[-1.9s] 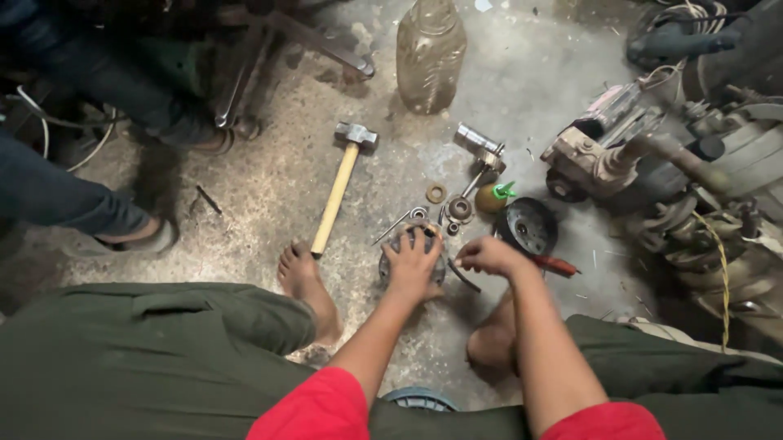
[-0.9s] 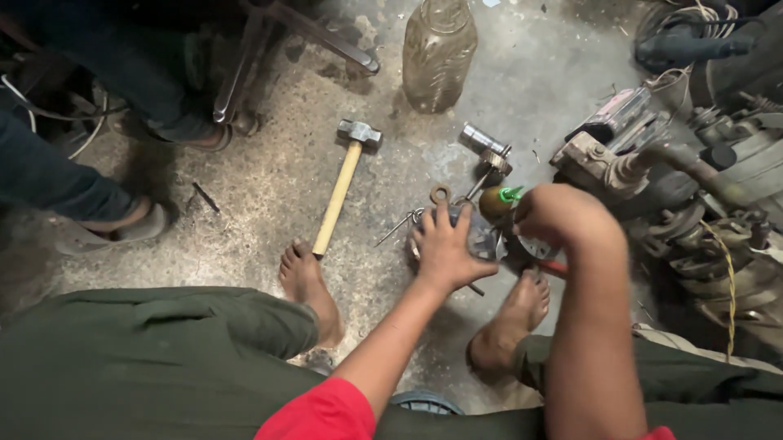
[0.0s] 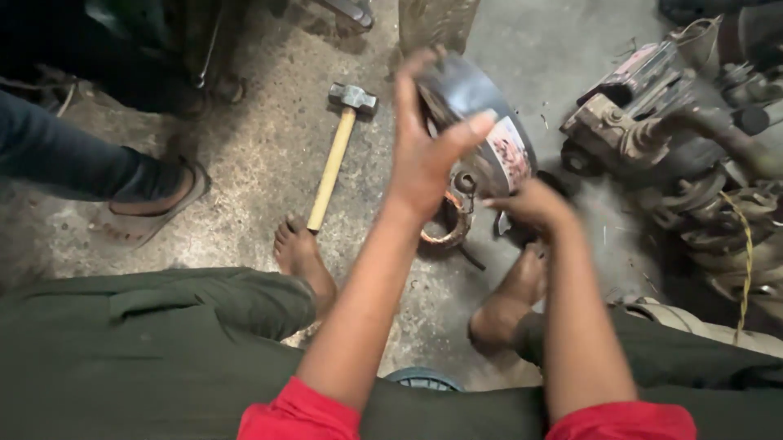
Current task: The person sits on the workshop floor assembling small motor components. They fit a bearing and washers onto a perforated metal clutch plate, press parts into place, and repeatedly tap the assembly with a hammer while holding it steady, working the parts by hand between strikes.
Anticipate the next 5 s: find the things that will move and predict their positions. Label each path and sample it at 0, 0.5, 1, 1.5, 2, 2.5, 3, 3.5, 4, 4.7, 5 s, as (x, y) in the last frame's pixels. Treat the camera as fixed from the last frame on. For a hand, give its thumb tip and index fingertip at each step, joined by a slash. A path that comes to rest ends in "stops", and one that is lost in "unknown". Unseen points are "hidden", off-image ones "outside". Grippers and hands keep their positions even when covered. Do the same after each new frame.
perforated silver metal motor cover: (477, 125) (213, 75) (353, 180) (423, 285) (428, 252) (426, 271) (410, 290) (416, 258) (422, 258) (418, 264) (419, 268)
copper-wound motor stator: (443, 221) (427, 217) (481, 103) (539, 59) (540, 28) (517, 39) stops
black cable piece: (470, 255) (470, 255) (470, 255) (463, 305) (457, 246) (444, 187) hidden hidden hidden (484, 197) (484, 197)
small steel ball bearing: (409, 194) (409, 194) (409, 194) (409, 194) (409, 194) (409, 194) (404, 217) hidden hidden hidden hidden
left hand: (481, 122)/(437, 54) (137, 136)/(181, 39) (332, 183)/(345, 162) (423, 278)/(435, 260) (423, 238)/(428, 223) (420, 250)/(417, 229) (409, 254)/(413, 244) (409, 233)/(412, 219) (411, 230)/(415, 221) (413, 239)/(415, 227) (413, 233)/(415, 229)
right hand: (492, 208)/(487, 193) (458, 194)/(483, 195) (537, 88)/(560, 78) (575, 57)/(573, 65) (559, 37)/(594, 40) (439, 198)/(448, 190) (419, 226)/(424, 196) (432, 226)/(436, 220) (441, 236)/(433, 222) (431, 230)/(432, 222) (425, 239)/(426, 229)

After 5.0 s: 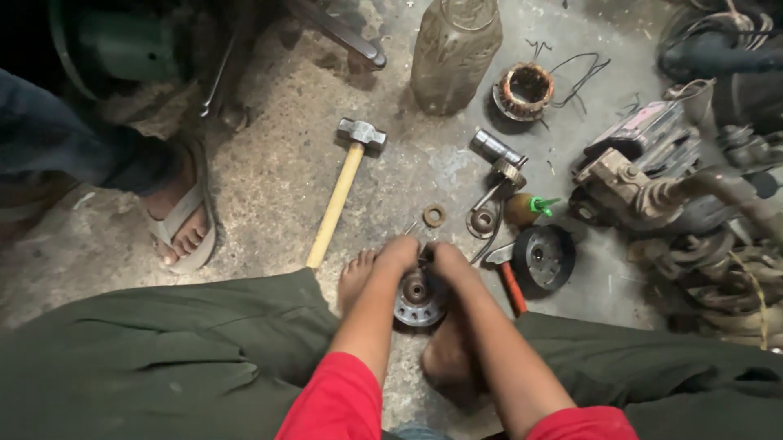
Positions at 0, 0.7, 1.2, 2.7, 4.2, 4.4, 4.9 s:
red-handled hammer: (510, 282) (510, 282) (509, 271) (514, 276) (474, 294) (474, 297) (460, 296)
thin metal punch rod: (411, 229) (411, 229) (410, 211) (403, 270) (392, 279) stops
left hand: (410, 259)/(412, 255) (413, 250)/(412, 246) (398, 222)/(396, 222) (401, 266)/(401, 266) stops
right hand: (424, 266)/(424, 256) (453, 247)/(458, 231) (493, 278)/(502, 272) (484, 278)/(503, 273) (462, 268)/(464, 271) (462, 259)/(465, 277) (466, 248)/(456, 276)

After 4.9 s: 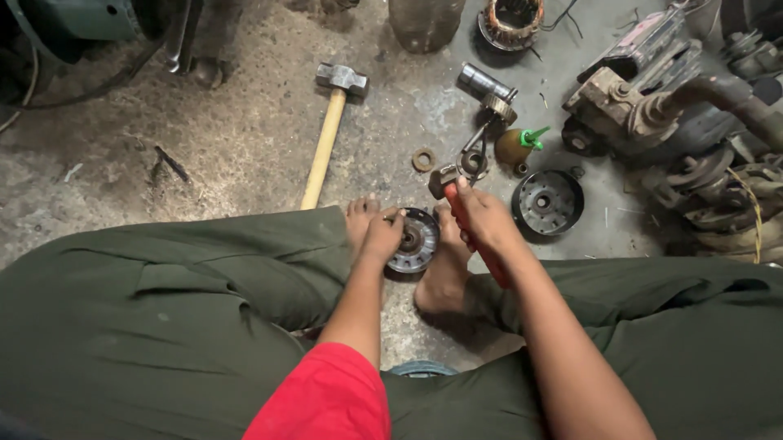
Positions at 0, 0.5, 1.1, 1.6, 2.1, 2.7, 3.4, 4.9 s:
red-handled hammer: (458, 204) (451, 204) (442, 199) (444, 197) (430, 220) (441, 209) (445, 201) (423, 216)
left hand: (403, 213)/(401, 216) (408, 210)/(407, 212) (403, 207)/(400, 216) (397, 206)/(395, 210) (416, 230)/(408, 220) (405, 215)/(396, 204) (403, 211)/(396, 208) (400, 221)/(391, 201)
right hand: (460, 180)/(452, 210) (447, 186)/(448, 214) (432, 196)/(442, 217) (433, 196)/(443, 216) (423, 234)/(431, 213) (437, 227)/(442, 210) (434, 215)/(448, 208) (422, 229)/(428, 215)

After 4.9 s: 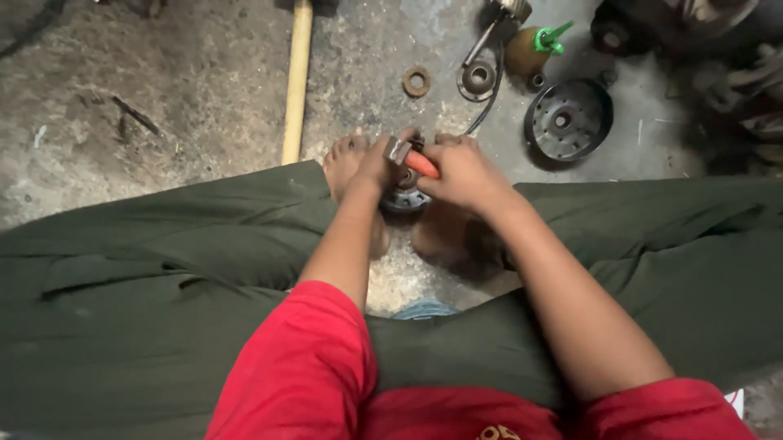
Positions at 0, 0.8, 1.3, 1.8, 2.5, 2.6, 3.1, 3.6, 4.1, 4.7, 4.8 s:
red-handled hammer: (421, 164) (410, 176) (413, 162) (438, 170) (412, 164) (430, 152) (483, 103) (478, 110) (424, 159) (429, 171) (398, 170)
thin metal punch rod: hidden hidden hidden hidden hidden hidden (372, 157) (378, 158) (394, 158) hidden hidden
left hand: (402, 163)/(391, 141) (418, 173)/(419, 146) (422, 180)/(418, 159) (410, 160)/(410, 151) (410, 160)/(411, 153) (407, 163)/(408, 153) (390, 146)/(392, 142) (391, 156)/(393, 145) (403, 159)/(398, 154) (410, 153)/(407, 151) (408, 162)/(406, 152)
right hand: (420, 180)/(427, 162) (408, 186)/(415, 157) (411, 179)/(414, 158) (407, 184)/(416, 164) (411, 174)/(417, 142) (418, 166)/(428, 140) (459, 106)/(463, 89) (455, 117)/(457, 102) (415, 174)/(424, 151) (415, 183)/(422, 159) (398, 180)/(398, 142)

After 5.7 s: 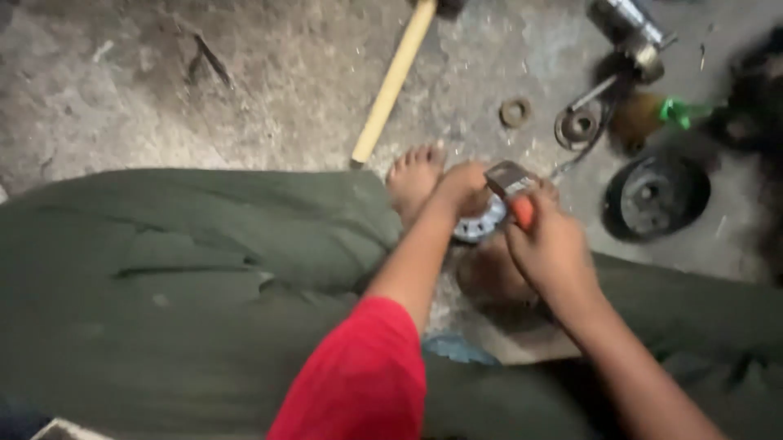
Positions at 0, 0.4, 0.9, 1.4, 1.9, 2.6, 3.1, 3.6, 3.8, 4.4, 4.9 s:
perforated silver metal motor cover: (478, 214) (487, 193) (483, 182) (481, 174) (482, 173) (488, 180) (485, 182) (491, 180) (488, 190) (464, 167) (476, 178)
red-handled hammer: (522, 211) (572, 212) (558, 194) (655, 169) (636, 161) (564, 176) (552, 177) (596, 194) (595, 178) (609, 128) (575, 156)
thin metal punch rod: hidden hidden hidden (468, 129) (470, 136) (498, 149) hidden hidden hidden hidden hidden
left hand: (502, 152)/(501, 146) (497, 164)/(507, 153) (498, 151)/(509, 130) (482, 131)/(476, 130) (487, 140)/(478, 136) (500, 149)/(497, 147) (500, 149)/(498, 146) (499, 158)/(494, 158) (496, 158)/(496, 157) (505, 173)/(508, 171) (482, 140)/(477, 137)
right hand: (515, 223)/(524, 193) (543, 207)/(543, 190) (537, 208)/(548, 195) (620, 168)/(626, 171) (606, 168)/(611, 169) (544, 174)/(557, 173) (536, 191)/(552, 162) (566, 190)/(565, 180) (555, 189)/(565, 160) (587, 140)/(602, 112) (562, 169)/(589, 159)

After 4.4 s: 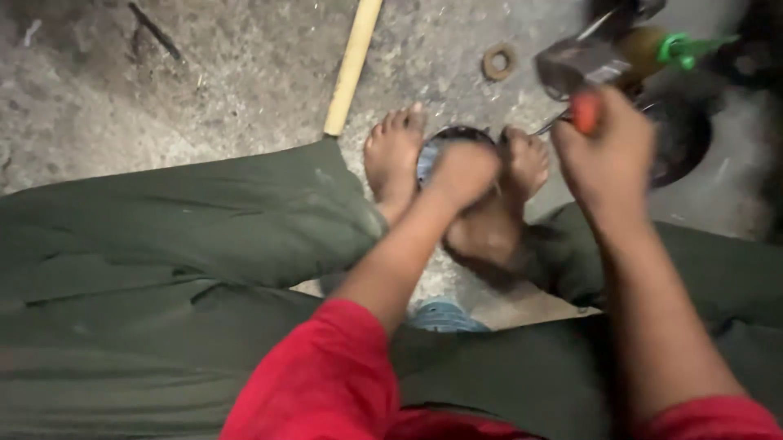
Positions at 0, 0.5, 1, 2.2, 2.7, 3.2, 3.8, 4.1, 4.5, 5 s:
perforated silver metal motor cover: (450, 159) (464, 169) (517, 105) (456, 177) (449, 176) (440, 170) (445, 177) (445, 176) (430, 169) (447, 168)
red-handled hammer: (585, 112) (562, 138) hidden hidden (566, 132) (573, 137) (571, 135) (571, 140) (560, 131) (554, 136)
thin metal punch rod: hidden hidden hidden (457, 145) (462, 143) (452, 144) (442, 145) (445, 148) (444, 127) (443, 92)
left hand: (492, 161)/(495, 158) (466, 130)/(461, 127) (476, 78)/(473, 68) (451, 131)/(463, 118) (454, 137)/(471, 131) (437, 135)/(454, 121) (443, 148)/(453, 127) (437, 149)/(456, 126) (427, 143)/(437, 129) (468, 93)/(457, 100)
right hand: (564, 127)/(577, 96) (550, 152)/(577, 138) (573, 112)/(551, 104) (527, 127)/(529, 115) (575, 158)/(585, 146) (578, 165)/(593, 150) (578, 163)/(587, 148) (577, 165)/(589, 147) (578, 150)/(597, 129) (564, 163)/(565, 139)

